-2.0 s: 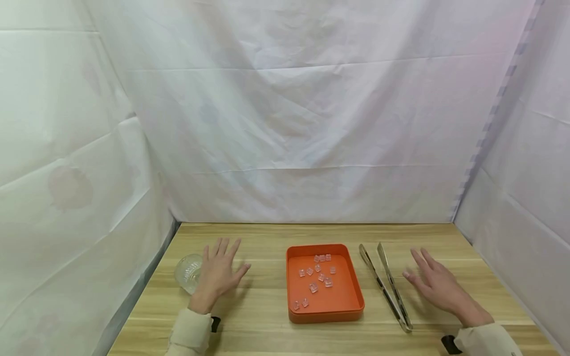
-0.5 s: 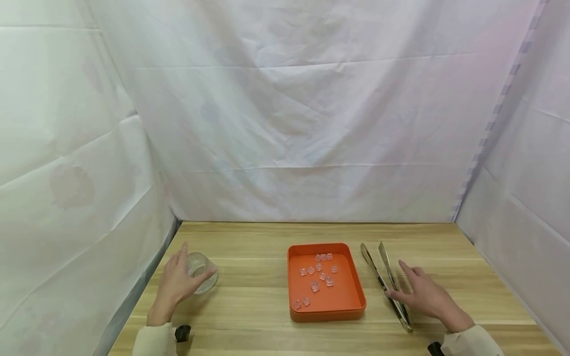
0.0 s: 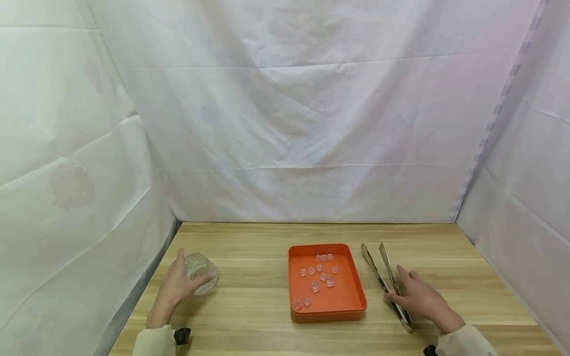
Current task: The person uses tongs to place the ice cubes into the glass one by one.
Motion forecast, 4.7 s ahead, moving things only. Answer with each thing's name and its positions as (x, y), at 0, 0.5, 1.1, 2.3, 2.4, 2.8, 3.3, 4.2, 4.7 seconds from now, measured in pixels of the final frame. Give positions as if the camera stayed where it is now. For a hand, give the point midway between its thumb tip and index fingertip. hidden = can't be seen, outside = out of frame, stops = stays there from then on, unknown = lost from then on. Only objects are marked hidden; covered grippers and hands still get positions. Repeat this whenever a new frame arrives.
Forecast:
ribbed clear glass: (199, 273) (199, 271) (201, 269) (203, 267) (204, 267) (204, 266) (204, 266) (223, 267) (235, 271)
metal tongs: (389, 286) (390, 286) (390, 285) (394, 280) (394, 279) (395, 280) (396, 279) (400, 273) (400, 270)
left hand: (193, 264) (195, 268) (197, 269) (202, 265) (201, 265) (201, 265) (200, 266) (219, 267) (232, 270)

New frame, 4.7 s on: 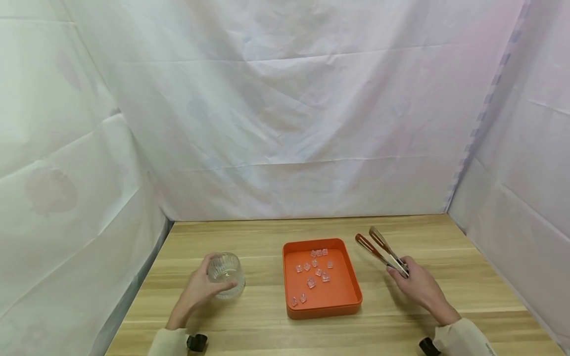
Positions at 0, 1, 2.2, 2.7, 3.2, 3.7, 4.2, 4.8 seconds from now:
ribbed clear glass: (226, 275) (242, 281) (263, 301) (266, 305) stops
metal tongs: (395, 263) (385, 263) (371, 270) (368, 270) (362, 270) (360, 274) (360, 276) (356, 277)
left hand: (227, 270) (244, 278) (265, 298) (269, 302) stops
right hand: (394, 268) (378, 263) (362, 273) (359, 275) (350, 269) (349, 281) (350, 283) (345, 284)

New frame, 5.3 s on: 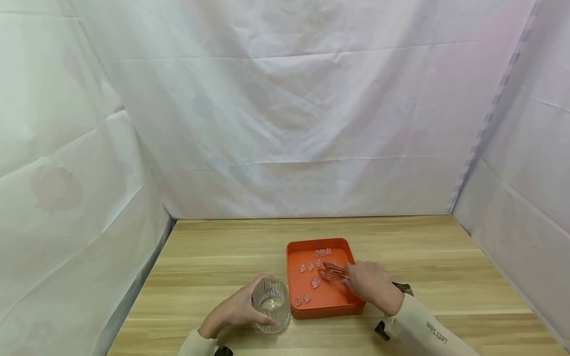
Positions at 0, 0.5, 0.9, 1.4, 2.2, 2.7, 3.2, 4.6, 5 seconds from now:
metal tongs: (360, 279) (362, 276) (362, 271) (362, 266) (354, 263) (337, 263) (323, 270) (309, 281) (312, 281)
clear ice cube: (328, 273) (328, 268) (326, 259) (327, 253) (316, 247) (297, 251) (279, 259) (267, 276) (269, 302)
right hand: (349, 284) (350, 281) (350, 276) (347, 269) (340, 267) (323, 269) (309, 278) (296, 291) (298, 290)

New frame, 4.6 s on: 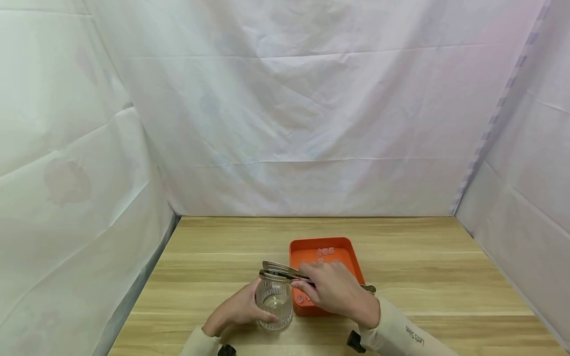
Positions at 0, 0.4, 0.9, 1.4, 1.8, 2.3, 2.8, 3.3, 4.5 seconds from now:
metal tongs: (313, 279) (315, 278) (332, 271) (352, 267) (355, 273) (355, 280) stops
clear ice cube: (271, 273) (272, 299) stops
right hand: (300, 288) (302, 288) (313, 275) (337, 274) (341, 280) (339, 284) (337, 280) (342, 283) (338, 278)

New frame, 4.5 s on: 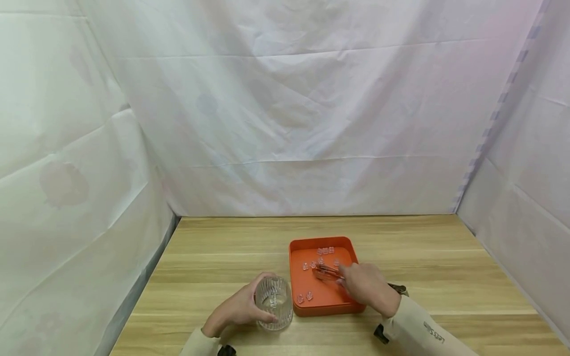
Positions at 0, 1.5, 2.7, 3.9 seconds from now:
metal tongs: (355, 279) (359, 263) (353, 264) (336, 271)
clear ice cube: (322, 272) (323, 248) (312, 249) (292, 258)
right hand: (338, 278) (346, 268) (340, 270) (317, 275)

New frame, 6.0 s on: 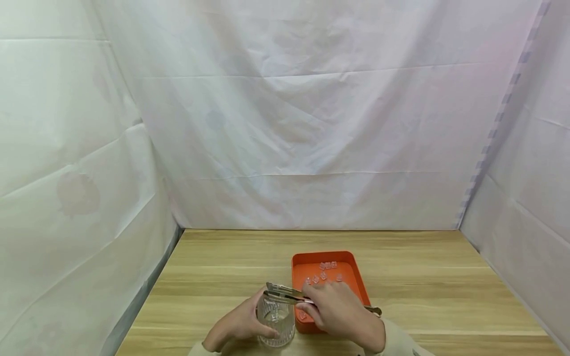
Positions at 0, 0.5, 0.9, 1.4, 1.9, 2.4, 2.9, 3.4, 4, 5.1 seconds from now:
metal tongs: (318, 301) (318, 301) (318, 302) (319, 302) (319, 302) (319, 302) (320, 301) (324, 303) (335, 300) (357, 290)
right hand: (303, 310) (303, 312) (303, 312) (304, 312) (304, 312) (304, 312) (304, 308) (304, 308) (316, 304) (342, 295)

